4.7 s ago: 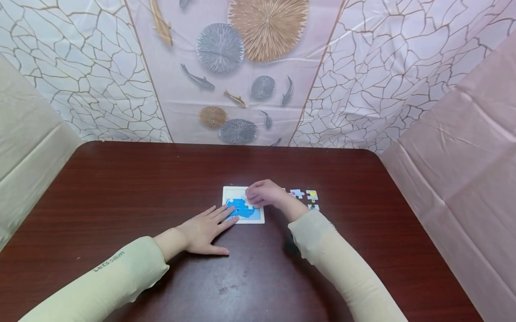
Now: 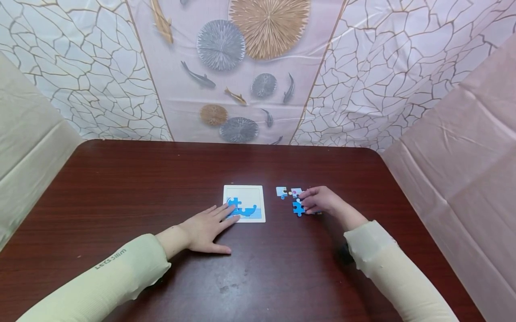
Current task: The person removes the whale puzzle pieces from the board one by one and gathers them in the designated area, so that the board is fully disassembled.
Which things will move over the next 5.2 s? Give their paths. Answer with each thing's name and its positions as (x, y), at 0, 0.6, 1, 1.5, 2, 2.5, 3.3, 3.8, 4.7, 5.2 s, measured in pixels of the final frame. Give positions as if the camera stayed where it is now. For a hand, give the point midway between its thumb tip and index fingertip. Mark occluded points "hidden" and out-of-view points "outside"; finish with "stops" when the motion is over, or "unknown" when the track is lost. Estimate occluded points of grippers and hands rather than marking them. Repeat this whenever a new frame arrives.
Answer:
right hand: (304, 199) (303, 195) (286, 192) (262, 191) (247, 193) (242, 194) stops

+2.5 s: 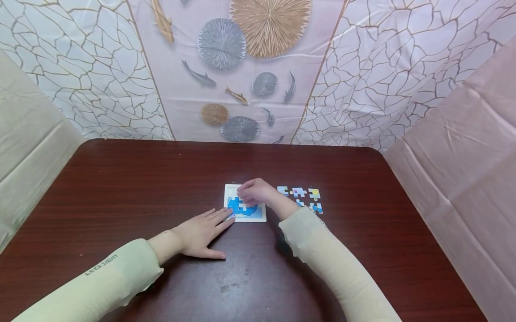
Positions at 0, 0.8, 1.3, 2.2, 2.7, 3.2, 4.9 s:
blue whale-head puzzle piece: (234, 202) (234, 202) (234, 202) (234, 201) (234, 200) (244, 196) (282, 202)
right hand: (243, 193) (241, 196) (241, 196) (242, 197) (242, 195) (253, 193) (289, 198)

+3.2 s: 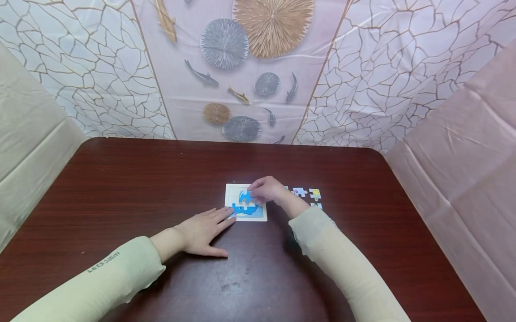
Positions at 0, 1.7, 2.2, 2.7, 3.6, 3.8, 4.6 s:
blue whale-head puzzle piece: (245, 196) (283, 202) (285, 205) stops
right hand: (254, 192) (290, 197) (293, 200) (293, 201) (280, 197) (275, 197) (263, 198)

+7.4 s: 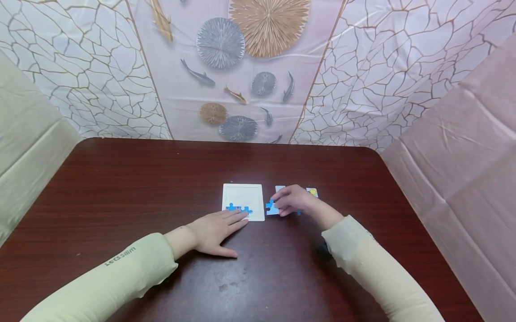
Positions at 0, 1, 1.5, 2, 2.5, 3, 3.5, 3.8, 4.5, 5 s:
light blue corner puzzle piece: (273, 208) (299, 209) (313, 214) (317, 221) stops
right hand: (278, 203) (305, 204) (318, 208) (321, 214) (322, 213) (309, 206) (280, 200) (264, 200) (252, 202) (250, 201)

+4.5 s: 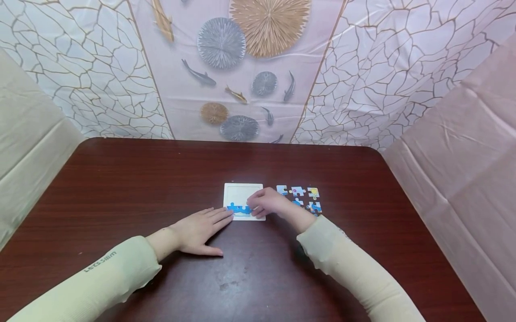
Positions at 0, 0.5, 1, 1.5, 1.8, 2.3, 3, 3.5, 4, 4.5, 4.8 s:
blue whale-belly edge puzzle piece: (245, 211) (244, 211) (245, 211) (244, 210) (246, 210) (256, 212) (274, 212) (283, 214) (295, 217) (300, 221) (300, 221)
right hand: (253, 202) (251, 200) (252, 201) (250, 206) (252, 206) (263, 205) (282, 206) (291, 209) (302, 211) (306, 214) (306, 214)

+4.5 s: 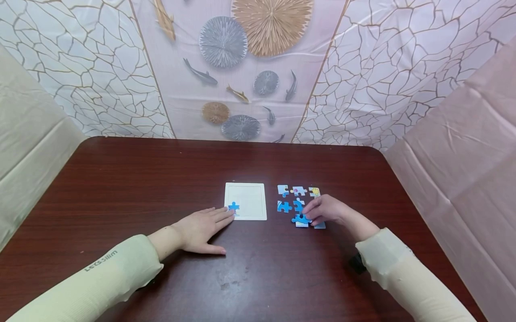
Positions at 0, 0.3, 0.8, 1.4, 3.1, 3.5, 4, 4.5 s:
blue and white corner puzzle piece: (234, 208) (234, 208) (234, 208) (234, 208) (234, 209) (237, 207) (253, 205) (268, 207)
right hand: (307, 214) (307, 214) (306, 207) (271, 201) (240, 204) (244, 201) (259, 198) (274, 201)

